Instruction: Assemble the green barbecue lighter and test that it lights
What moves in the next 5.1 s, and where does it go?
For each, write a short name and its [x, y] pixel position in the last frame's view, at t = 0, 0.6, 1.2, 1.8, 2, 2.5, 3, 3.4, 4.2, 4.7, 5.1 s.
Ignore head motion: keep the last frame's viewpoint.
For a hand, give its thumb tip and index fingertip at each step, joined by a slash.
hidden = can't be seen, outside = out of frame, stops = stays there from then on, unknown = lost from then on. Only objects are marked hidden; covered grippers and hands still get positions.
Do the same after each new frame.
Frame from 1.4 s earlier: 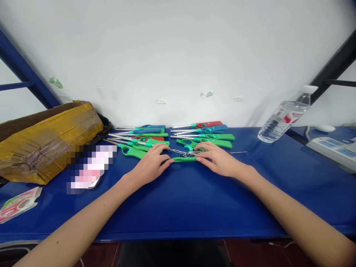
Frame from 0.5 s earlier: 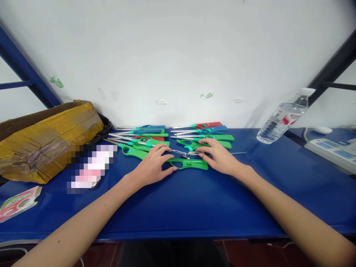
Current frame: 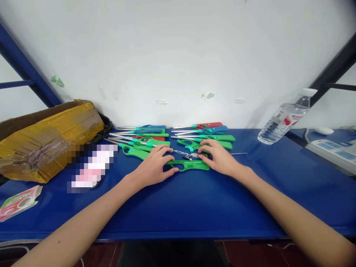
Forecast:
lighter mechanism with metal barrel, wires and gas tank: [184, 154] [184, 155] [182, 154] [181, 156] [180, 157] [183, 152] [181, 157] [183, 159] [182, 162] [185, 161] [186, 161]
left hand: [178, 169]/[175, 164] [178, 170]/[175, 164] [169, 156]/[170, 147] [162, 153]/[168, 148] [163, 152]/[168, 149] [164, 148]/[171, 144] [163, 153]/[170, 152] [173, 161]/[178, 152] [176, 167]/[186, 162] [183, 174]/[188, 162] [184, 174]/[189, 163]
right hand: [200, 156]/[198, 154] [199, 156]/[196, 156] [198, 154]/[196, 153] [196, 156]/[194, 158] [195, 162]/[194, 164] [195, 165]/[197, 163] [198, 159]/[200, 158] [199, 161]/[200, 161] [198, 162]/[196, 161] stops

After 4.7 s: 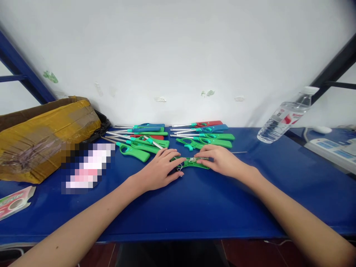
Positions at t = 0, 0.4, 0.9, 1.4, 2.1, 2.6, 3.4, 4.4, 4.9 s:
green lighter casing half: [191, 163] [191, 164] [191, 164] [191, 164] [189, 162] [188, 156] stops
lighter mechanism with metal barrel, wires and gas tank: [184, 160] [186, 160] [187, 161] [186, 161] [184, 160] [176, 155] [176, 152] stops
left hand: [183, 174]/[187, 161] [184, 174]/[189, 162] [183, 173]/[190, 164] [184, 174]/[188, 158] [186, 172]/[187, 156] [171, 156]/[173, 148] [165, 151]/[166, 143] [166, 150]/[169, 148] [168, 149]/[170, 148]
right hand: [198, 161]/[194, 160] [198, 162]/[193, 160] [197, 165]/[193, 163] [196, 163]/[193, 160] [194, 165]/[191, 162] [194, 160]/[188, 153] stops

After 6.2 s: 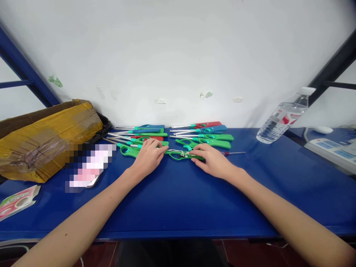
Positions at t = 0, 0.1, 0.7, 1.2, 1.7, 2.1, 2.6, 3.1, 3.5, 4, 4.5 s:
left hand: [165, 150]/[169, 149] [165, 150]/[169, 149] [166, 149]/[170, 146] [167, 150]/[170, 148] [168, 154]/[172, 154] [168, 154]/[173, 152] [167, 156]/[173, 154] [168, 158]/[175, 152] [170, 159]/[177, 159] stops
right hand: [193, 159]/[188, 156] [193, 159]/[188, 156] [193, 159]/[189, 155] [189, 159]/[184, 153] [190, 162]/[184, 160] [190, 165]/[184, 161] [189, 166]/[184, 161] [188, 166]/[182, 158] [189, 166]/[182, 161] [190, 162]/[185, 162] [190, 163]/[183, 161]

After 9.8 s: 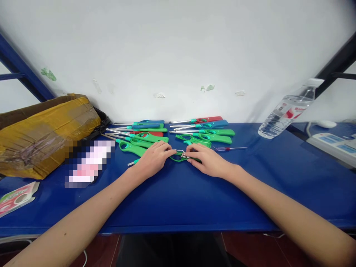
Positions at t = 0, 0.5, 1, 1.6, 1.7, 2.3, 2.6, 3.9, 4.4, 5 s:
lighter mechanism with metal barrel, wires and gas tank: [178, 151] [178, 150] [179, 150] [180, 151] [180, 151] [177, 151] [174, 151] [173, 156] stops
left hand: [169, 152]/[176, 153] [169, 152]/[176, 153] [174, 154]/[178, 152] [174, 156]/[180, 153] [174, 156]/[180, 152] [173, 155]/[175, 156] [170, 153]/[172, 150] [166, 158]/[170, 158] stops

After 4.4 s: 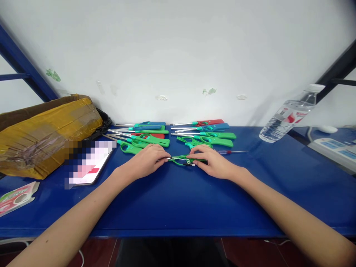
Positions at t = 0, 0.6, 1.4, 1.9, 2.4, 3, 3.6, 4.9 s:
left hand: [167, 159]/[171, 160] [166, 161]/[169, 160] [166, 158]/[170, 159] [166, 161]/[170, 161] [167, 162]/[167, 163] [167, 161]/[170, 162] [167, 161]/[170, 161] [173, 163]/[178, 157]

